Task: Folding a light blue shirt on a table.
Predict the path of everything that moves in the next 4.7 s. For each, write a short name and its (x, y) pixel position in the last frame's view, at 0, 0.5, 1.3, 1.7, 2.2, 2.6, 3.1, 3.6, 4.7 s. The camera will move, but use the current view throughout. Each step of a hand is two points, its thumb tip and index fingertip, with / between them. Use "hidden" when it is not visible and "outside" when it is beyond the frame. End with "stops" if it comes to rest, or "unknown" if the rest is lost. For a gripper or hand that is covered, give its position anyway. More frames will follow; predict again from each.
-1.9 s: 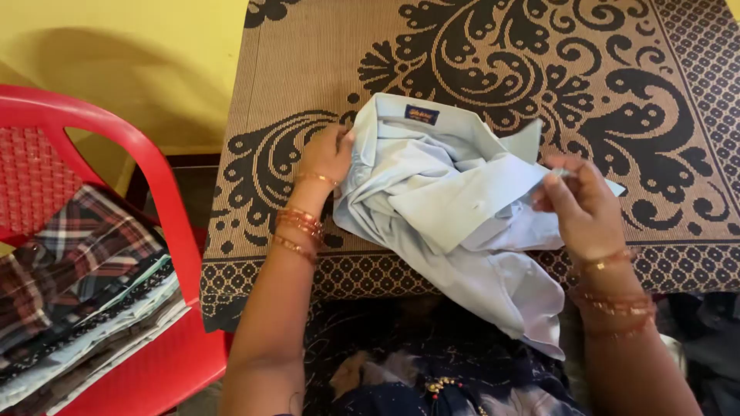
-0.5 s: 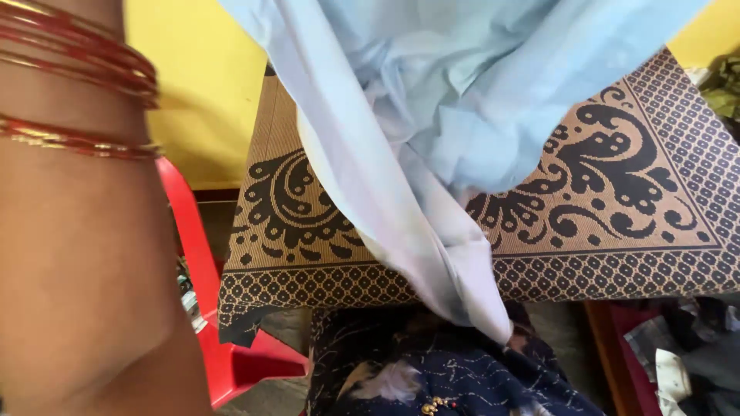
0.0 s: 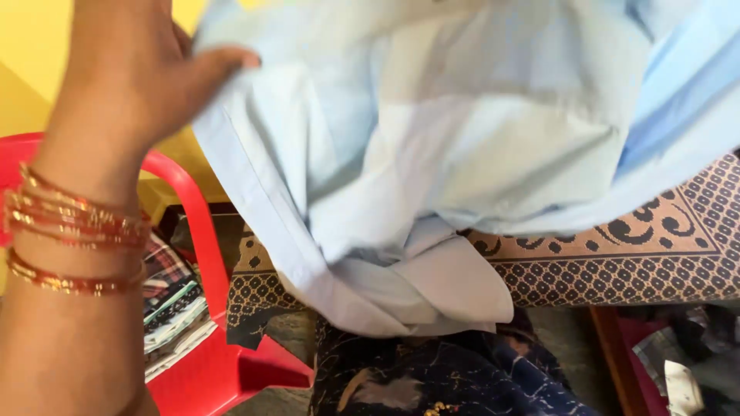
light blue shirt: (439, 144) (413, 199) (403, 234) (414, 229) (435, 226) (431, 219) stops
left hand: (251, 52)/outside (234, 118)/(228, 106) (332, 166)/(338, 161) (385, 128)/(390, 123) (421, 144)/(420, 117) (423, 148)/(417, 120) (422, 149)/(414, 120) (426, 150)/(434, 121) (425, 156)/(423, 153)

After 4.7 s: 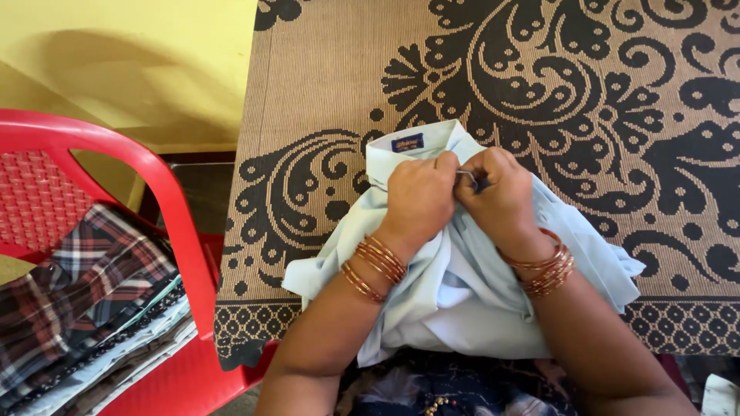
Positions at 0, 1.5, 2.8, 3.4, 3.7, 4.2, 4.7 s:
light blue shirt: (453, 252) (446, 241) (449, 229) (446, 220) (444, 219) (441, 218) (426, 199)
left hand: (451, 175)/(449, 172) (409, 138)/(401, 127) (418, 171)/(416, 164) (415, 175)/(412, 144) (416, 168)/(428, 155) (429, 168)/(417, 161) (375, 122)/(380, 113)
right hand: (461, 177)/(470, 173) (483, 174)/(488, 156) (441, 172)/(451, 148) (445, 188)/(449, 169) (438, 190)/(443, 178) (436, 170)/(445, 156) (449, 172)/(455, 163)

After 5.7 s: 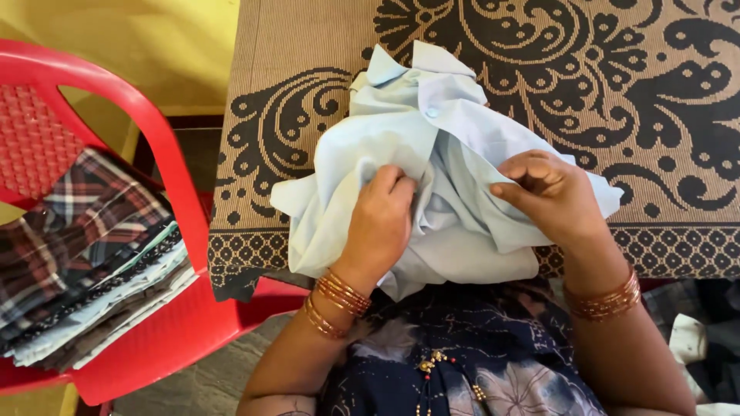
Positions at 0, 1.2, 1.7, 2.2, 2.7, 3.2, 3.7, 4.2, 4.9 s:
light blue shirt: (434, 179) (427, 168) stops
left hand: (408, 197)/(413, 187) (452, 201)/(453, 194) (452, 201)/(446, 173) (444, 204)/(469, 183) (453, 197)/(453, 189) (387, 116)/(395, 103) (448, 208)/(451, 193) (436, 220)/(437, 212) (465, 220)/(459, 200)
right hand: (494, 187)/(501, 181) (471, 193)/(483, 184) (466, 204)/(473, 193) (465, 204)/(466, 195) (466, 192)/(472, 190) (488, 179)/(498, 170) (509, 188)/(523, 184) (507, 213)/(516, 208) (483, 220)/(498, 213)

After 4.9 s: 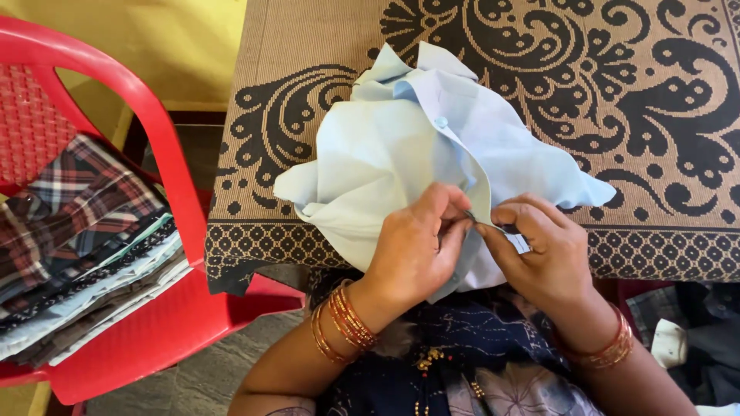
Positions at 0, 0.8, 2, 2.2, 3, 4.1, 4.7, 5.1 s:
light blue shirt: (430, 171) (429, 162) (456, 111) (489, 84) (438, 162) (437, 158) stops
left hand: (466, 223)/(461, 203) (456, 199)/(493, 160) outside outside (462, 140)/(456, 132) (458, 186)/(464, 175) (463, 190)/(451, 170) (461, 191)/(454, 167)
right hand: (482, 224)/(497, 218) (474, 202)/(475, 194) (556, 23)/(560, 18) (597, 63)/(603, 30) (512, 154)/(514, 143) (481, 189)/(484, 179) (474, 194)/(481, 184) (467, 199)/(475, 190)

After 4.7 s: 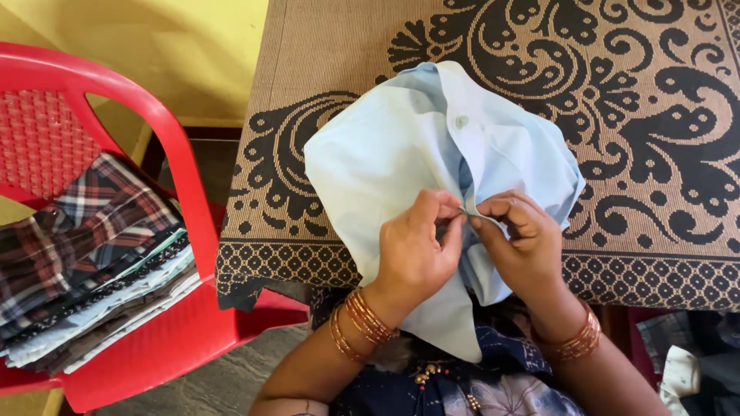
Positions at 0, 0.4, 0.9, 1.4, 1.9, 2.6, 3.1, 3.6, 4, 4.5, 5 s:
light blue shirt: (439, 185) (441, 185) (443, 181) (442, 183) (434, 184) (436, 183) (430, 176) (439, 180) (430, 176) (427, 166) (444, 168)
left hand: (463, 218)/(452, 200) (462, 219)/(455, 197) (462, 216)/(495, 195) (475, 207)/(467, 205) (458, 200)/(473, 182) (395, 192)/(391, 184) (429, 280)/(430, 257) (380, 197)/(374, 187) (455, 276)/(445, 262) (509, 311)/(512, 295) (516, 304)/(521, 278)
right hand: (475, 220)/(482, 211) (469, 225)/(476, 217) (481, 212)/(487, 207) (486, 204)/(495, 207) (487, 204)/(485, 199) (514, 205)/(513, 186) (589, 205)/(586, 190) (635, 170)/(637, 149) (583, 229)/(572, 219) (547, 298)/(539, 287) (534, 303)/(542, 292)

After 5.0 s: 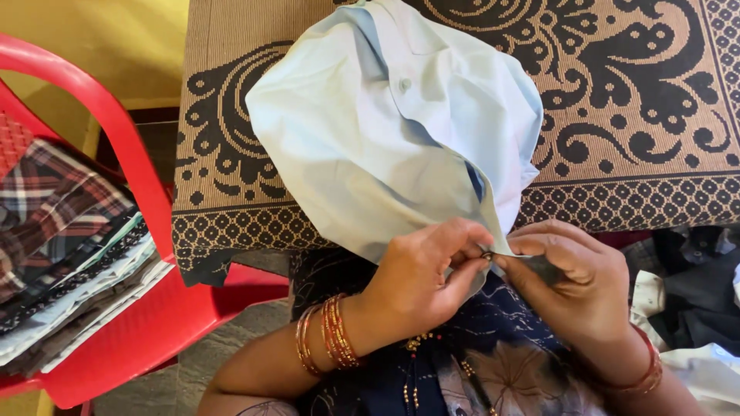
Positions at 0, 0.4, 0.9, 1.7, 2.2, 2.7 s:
light blue shirt: (399, 133) (397, 137) (396, 141) (404, 146) (417, 168) outside
left hand: (482, 265)/(484, 237) (473, 251)/(497, 197) (473, 246)/(472, 233) (466, 231)/(464, 220) (329, 143)/(316, 137) outside
right hand: (502, 261)/(508, 249) (494, 255)/(500, 244) (492, 236)/(499, 239) (475, 229)/(484, 231) (486, 110)/(488, 102) outside

